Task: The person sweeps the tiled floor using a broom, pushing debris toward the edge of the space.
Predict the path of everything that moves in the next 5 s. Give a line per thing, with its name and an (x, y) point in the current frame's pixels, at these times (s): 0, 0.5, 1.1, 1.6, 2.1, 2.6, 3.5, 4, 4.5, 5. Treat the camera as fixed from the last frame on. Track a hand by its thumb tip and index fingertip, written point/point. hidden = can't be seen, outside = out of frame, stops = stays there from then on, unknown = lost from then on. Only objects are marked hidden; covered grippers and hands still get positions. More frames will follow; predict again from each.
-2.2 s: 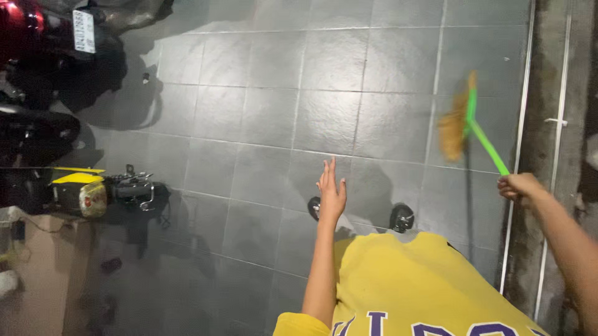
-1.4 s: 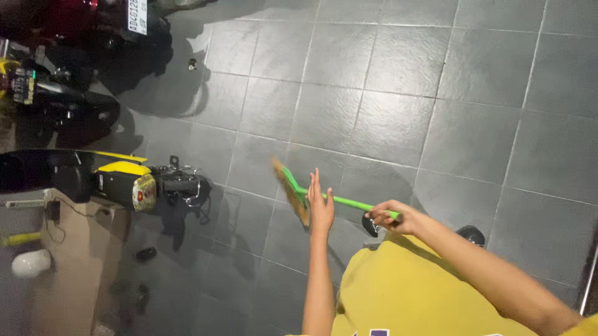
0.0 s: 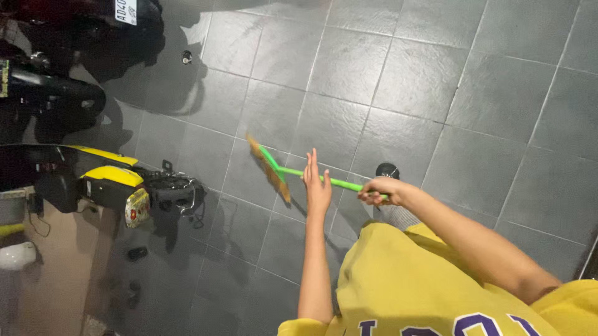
green-handled broom with straw bristles: (292, 173) (409, 120) (368, 75) (272, 125) (422, 61) (301, 57) (414, 18) (299, 11) (353, 14) outside
left hand: (327, 170)/(313, 150) (330, 146)/(318, 123) (317, 119)/(305, 97) (294, 103)/(284, 80) (294, 93)/(286, 68) (288, 94)/(278, 72) (282, 81)/(271, 59) (287, 32)/(275, 9) (301, 1)/outside outside
right hand: (364, 193)/(362, 196) (479, 167)/(468, 171) (395, 152)/(401, 149) (328, 145)/(331, 147) (449, 116)/(448, 123) (354, 119)/(358, 117) (428, 73)/(432, 81) (352, 56)/(359, 57) (416, 39)/(420, 49) (392, 25)/(400, 28)

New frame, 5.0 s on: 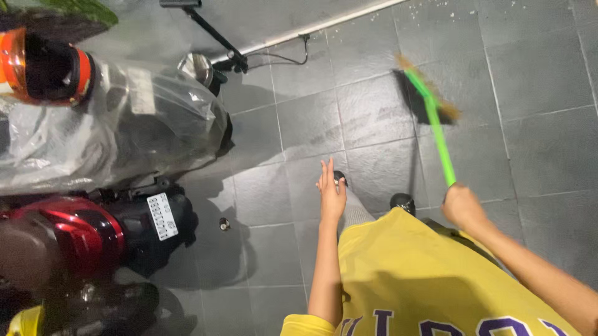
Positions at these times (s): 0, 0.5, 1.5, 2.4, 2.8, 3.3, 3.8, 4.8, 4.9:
green-handled broom with straw bristles: (434, 114) (272, 170) (313, 101) (373, 71) (412, 86) (311, 143) (510, 151) (489, 169) (525, 173)
left hand: (342, 179)/(329, 158) (300, 158)/(287, 134) (289, 140)/(280, 117) (274, 152)/(264, 132) (310, 153)/(306, 131) (325, 158)/(324, 134) (361, 154)/(363, 129) (417, 137)/(428, 110) (417, 135)/(428, 109)
right hand: (442, 199)/(451, 197) (333, 185)/(337, 188) (360, 169)/(367, 166) (407, 116)/(405, 121) (398, 163)/(405, 165) (365, 182)/(367, 187) (497, 202)/(496, 209) (511, 236)/(505, 235) (520, 232)/(516, 237)

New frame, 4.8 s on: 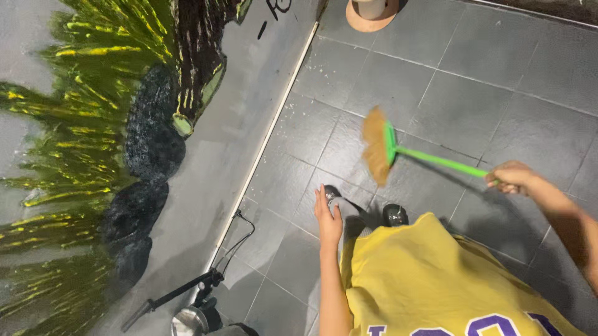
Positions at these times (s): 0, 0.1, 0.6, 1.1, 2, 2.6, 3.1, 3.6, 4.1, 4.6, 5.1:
green-handled broom with straw bristles: (409, 153) (431, 130) (330, 151) (333, 151) (314, 165) (476, 40) (344, 139) (420, 131) (435, 100) (375, 244) (470, 158)
left hand: (336, 204)/(321, 185) (335, 204)/(320, 185) (315, 194)/(301, 175) (300, 190)/(285, 171) (308, 173)/(293, 153) (336, 164)/(321, 143) (350, 159)/(335, 139) (365, 196)/(347, 180) (389, 233)/(369, 222) (397, 234)/(380, 222) (430, 240)/(412, 225)
right hand: (480, 178)/(478, 180) (482, 167)/(486, 172) (393, 197)/(394, 195) (393, 151)/(386, 159) (372, 179)/(378, 183) (452, 126)/(466, 113) (396, 171)/(400, 172) (491, 145)/(480, 137) (455, 170)/(459, 170) (437, 218)/(437, 222) (556, 158)/(547, 165)

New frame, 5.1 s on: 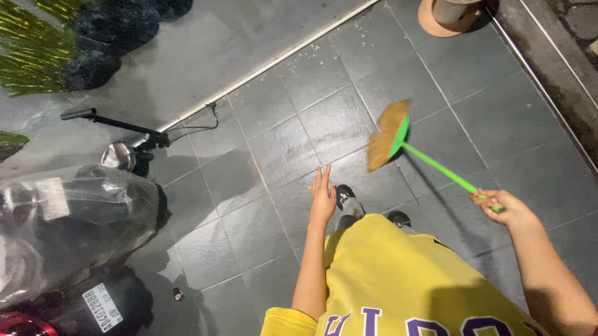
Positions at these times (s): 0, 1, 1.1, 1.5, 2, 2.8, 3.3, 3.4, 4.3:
green-handled broom with straw bristles: (414, 151) (376, 198) (401, 188) (414, 167) (332, 239) (470, 164) (412, 220) (446, 213) (400, 216)
left hand: (334, 186)/(329, 165) (334, 235)/(325, 216) (327, 244)/(318, 225) (328, 263)/(320, 244) (348, 260)/(342, 240) (377, 251)/(372, 230) (398, 242)/(394, 219) (388, 248)/(384, 225) (405, 249)/(406, 227)
right hand: (473, 186)/(463, 190) (447, 226)/(435, 229) (464, 222)/(453, 225) (416, 241)/(418, 245) (401, 262)/(393, 267) (466, 249)/(470, 254) (491, 262)/(477, 264) (530, 263)/(515, 262) (470, 283)/(458, 282)

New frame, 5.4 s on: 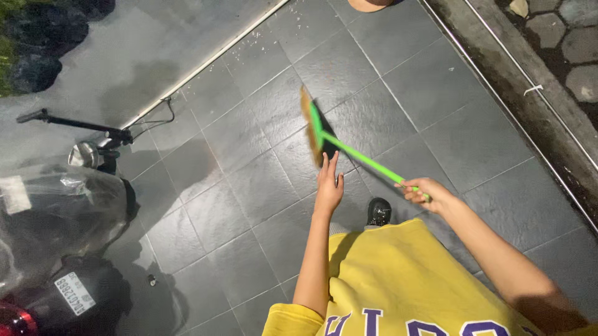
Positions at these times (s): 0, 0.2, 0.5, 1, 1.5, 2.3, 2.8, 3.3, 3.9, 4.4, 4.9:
green-handled broom with straw bristles: (336, 143) (332, 159) (407, 121) (368, 97) (316, 147) (327, 100) (331, 130) (418, 80) (318, 122) (446, 49) (323, 102)
left hand: (342, 174)/(337, 152) (337, 171)/(331, 148) (322, 169)/(313, 147) (317, 157)/(311, 135) (305, 144)/(300, 122) (300, 145)/(295, 124) (298, 143)/(295, 121) (296, 143)/(289, 121) (311, 121)/(306, 98) (311, 120)/(306, 98) (320, 110)/(316, 87)
right hand: (402, 184)/(402, 188) (398, 176)/(389, 182) (460, 151)/(450, 156) (395, 167)/(397, 168) (375, 168)/(370, 174) (367, 167)/(368, 165) (391, 161)/(385, 165) (401, 150)/(406, 155) (372, 141)/(371, 146) (439, 111)/(443, 116) (385, 132)/(381, 137)

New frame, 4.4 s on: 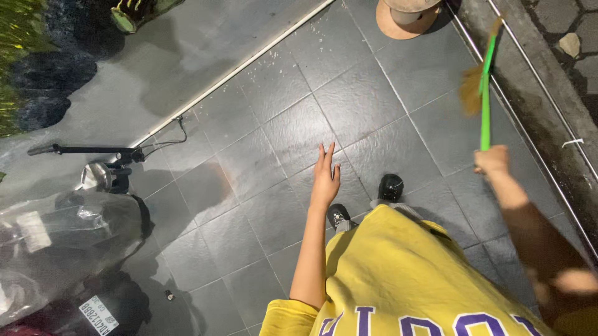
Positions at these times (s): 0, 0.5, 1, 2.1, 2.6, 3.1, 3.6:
green-handled broom with straw bristles: (485, 86) (345, 138) (445, 83) (486, 203) (384, 213) (487, 279) (487, 264)
left hand: (337, 166)/(332, 143) (347, 156)/(343, 132) (327, 179)/(321, 157) (323, 240)/(323, 219) (337, 262)/(337, 241) (373, 299)/(375, 280) outside/(478, 332)
right hand: (474, 152)/(478, 156) (414, 174)/(409, 177) (478, 137)/(474, 136) (482, 257)/(479, 257) (428, 303)/(424, 297) outside (500, 331)/(495, 331)

